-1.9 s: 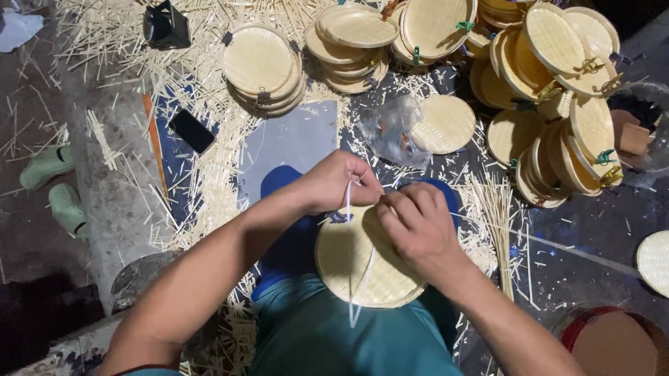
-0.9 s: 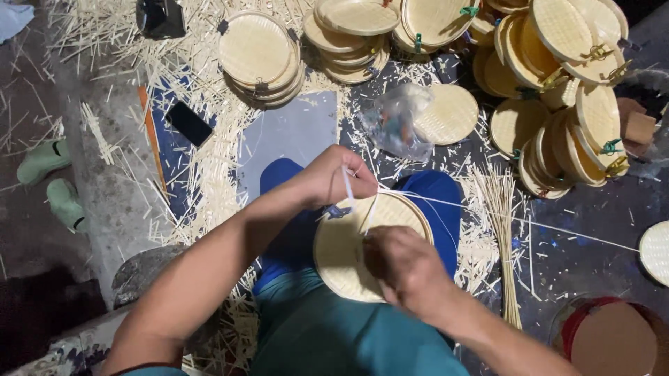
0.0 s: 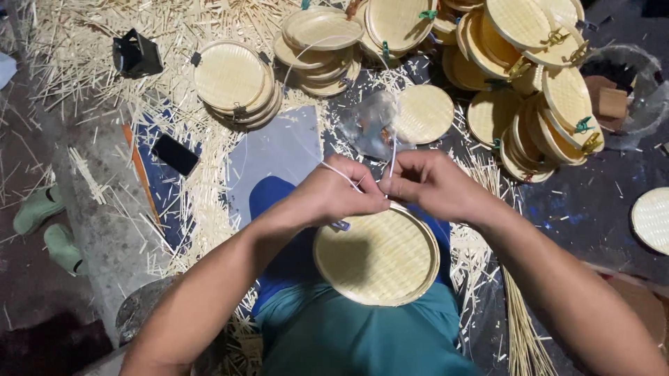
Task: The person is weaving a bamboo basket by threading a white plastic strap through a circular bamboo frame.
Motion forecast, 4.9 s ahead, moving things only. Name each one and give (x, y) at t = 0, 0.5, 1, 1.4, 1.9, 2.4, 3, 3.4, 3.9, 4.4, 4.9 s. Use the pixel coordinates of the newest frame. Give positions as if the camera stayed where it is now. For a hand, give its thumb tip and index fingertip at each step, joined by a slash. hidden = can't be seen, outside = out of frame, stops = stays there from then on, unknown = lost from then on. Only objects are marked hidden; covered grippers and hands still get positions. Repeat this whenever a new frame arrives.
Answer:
round woven bamboo tray with a purple clip: (376, 253) (427, 221) (402, 220) (399, 229) (397, 237) (398, 237) (396, 227) (394, 219) (398, 222) (393, 224) (391, 229)
white plastic strap: (393, 162) (429, 195) (455, 297) (420, 302) (425, 308) (420, 242) (456, 313) (400, 247) (418, 242) (397, 249) (391, 262)
left hand: (385, 205)/(375, 206) (407, 216)/(413, 207) (393, 238)/(371, 226) (391, 250)/(389, 245) (390, 255)/(378, 257) (390, 255)/(383, 261) (394, 252)/(383, 253) (397, 254)/(386, 255) (399, 258)/(388, 257) (390, 248)/(379, 252) (383, 247)/(377, 248)
right hand: (384, 187)/(389, 194) (427, 197)/(429, 203) (414, 232)/(417, 240) (409, 240)/(413, 251) (414, 242)/(416, 249) (491, 239)/(458, 235) outside (407, 259)/(413, 248) (408, 252)/(411, 261) (417, 281)/(419, 275) (398, 279)/(405, 260)

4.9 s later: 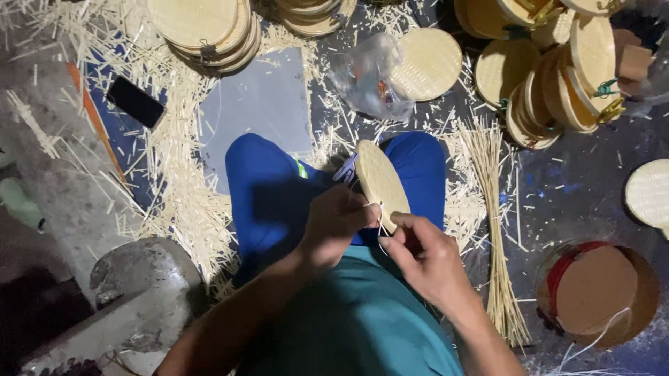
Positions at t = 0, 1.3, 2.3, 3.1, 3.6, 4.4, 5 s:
round woven bamboo tray with a purple clip: (383, 188) (386, 188) (386, 196) (388, 188) (387, 191) (385, 190) (406, 182)
white plastic strap: (380, 225) (371, 201) (373, 212) (375, 211) (372, 211) (375, 219) (430, 221)
left hand: (373, 209)/(366, 208) (382, 220)/(378, 214) (376, 213)/(366, 207) (375, 207)/(368, 201) (372, 206)/(362, 201) (370, 201)/(356, 198) (393, 208)/(413, 193)
right hand: (387, 243)/(396, 223) (401, 230)/(375, 196) (382, 207)/(378, 201) (389, 232)/(402, 225) (392, 227)/(406, 224) (387, 242)/(390, 240) (452, 240)/(449, 230)

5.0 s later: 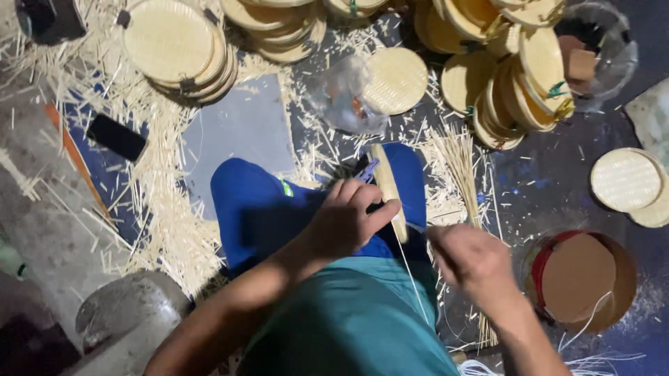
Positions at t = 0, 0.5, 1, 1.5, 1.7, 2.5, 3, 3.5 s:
round woven bamboo tray with a purple clip: (388, 192) (334, 198) (360, 225) (398, 237) (400, 237) (390, 231) (376, 229) (370, 230)
white plastic strap: (414, 227) (379, 151) (369, 153) (398, 142) (415, 141) (412, 138) (391, 146) (377, 148)
left hand: (379, 218)/(396, 202) (302, 173)/(314, 147) (310, 192)/(322, 179) (373, 189)/(393, 182) (381, 189)/(398, 183) (370, 180)/(384, 176) (360, 176)/(368, 173) (357, 174)/(363, 171)
right hand: (436, 243)/(432, 234) (449, 258)/(428, 229) (406, 178)/(388, 168) (465, 173)/(459, 149) (447, 178)/(452, 163) (420, 182)/(412, 182) (400, 177)/(391, 172) (386, 172)/(380, 173)

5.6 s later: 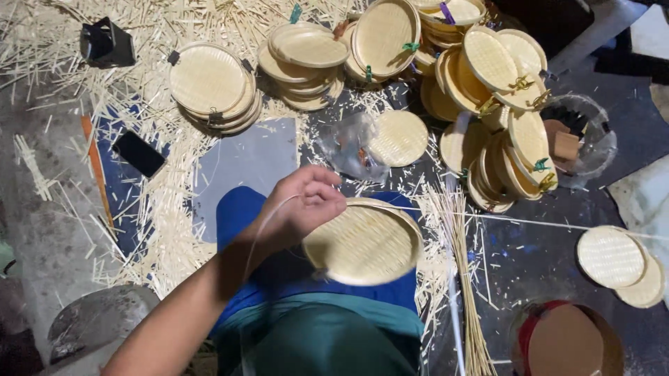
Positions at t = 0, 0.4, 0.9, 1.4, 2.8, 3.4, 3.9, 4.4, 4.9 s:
round woven bamboo tray with a purple clip: (363, 241) (361, 253) (366, 255) (368, 258) (371, 257) (369, 258) (364, 255) stops
white plastic strap: (454, 282) (507, 267) (521, 273) (381, 264) (375, 279) (368, 281) (383, 288) (387, 285) (366, 282)
left hand: (341, 205)/(338, 187) (358, 237)/(360, 231) (364, 241)/(364, 233) (365, 247)/(367, 235) (366, 242)/(367, 234) (366, 239)/(365, 231) stops

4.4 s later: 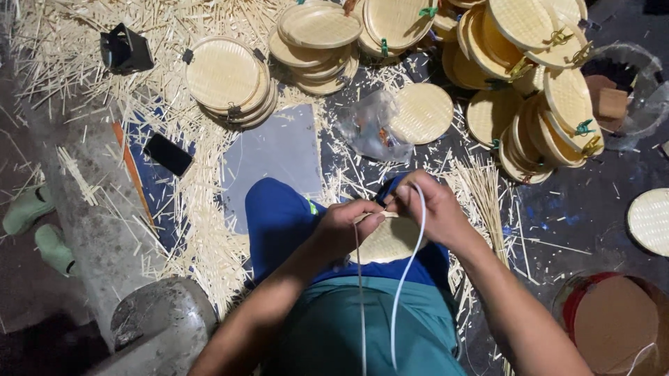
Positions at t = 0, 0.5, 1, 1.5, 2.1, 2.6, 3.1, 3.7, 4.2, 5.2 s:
round woven bamboo tray with a purple clip: (380, 237) (386, 236) (385, 237) (377, 225) (372, 225) (315, 177) (343, 200) (401, 242) (400, 242) (376, 222)
white plastic strap: (407, 268) (385, 266) (377, 269) (388, 270) (404, 284) (467, 215) (395, 247) (468, 276) (447, 275) (394, 205)
left hand: (381, 220)/(380, 212) (382, 220)/(379, 216) (379, 217)/(377, 212) (362, 204)/(365, 197) (357, 202)/(359, 197) (268, 158)/(271, 153) (320, 166)/(324, 161) (393, 242)/(393, 227) (393, 241)/(391, 228) (362, 191)/(364, 186)
right hand: (401, 189)/(399, 195) (388, 190)/(394, 188) (383, 194)/(388, 194) (363, 214)/(371, 214) (370, 230)/(376, 232) unknown

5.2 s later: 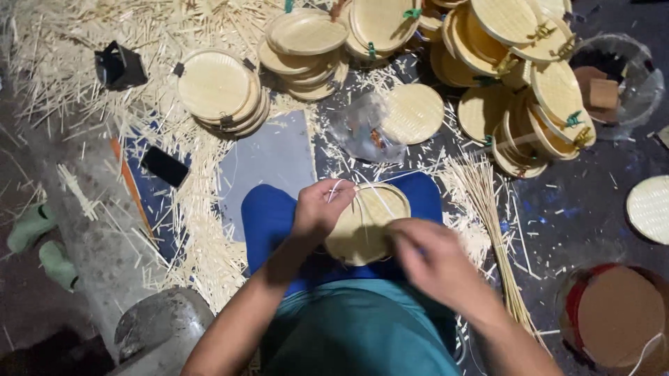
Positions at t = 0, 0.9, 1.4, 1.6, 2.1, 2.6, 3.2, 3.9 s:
round woven bamboo tray with a purple clip: (367, 223) (355, 216) (316, 188) (343, 223) (366, 250) (363, 251) (357, 246) (358, 252)
white plastic strap: (382, 206) (352, 217) (296, 201) (315, 241) (355, 220) (333, 318) (331, 253) (339, 257)
left hand: (351, 193)/(353, 188) (331, 186)/(334, 182) (277, 153)/(278, 148) (335, 183)/(337, 178) (376, 231)/(372, 216) (371, 230)/(372, 184) (358, 214)/(357, 205) (365, 219)/(370, 212)
right hand: (397, 240)/(385, 230) (375, 248)/(378, 245) (480, 261)/(460, 228) (422, 207)/(421, 189) (397, 176)/(393, 173) (388, 215)/(375, 202) (379, 223)/(380, 217) (394, 216)/(403, 211)

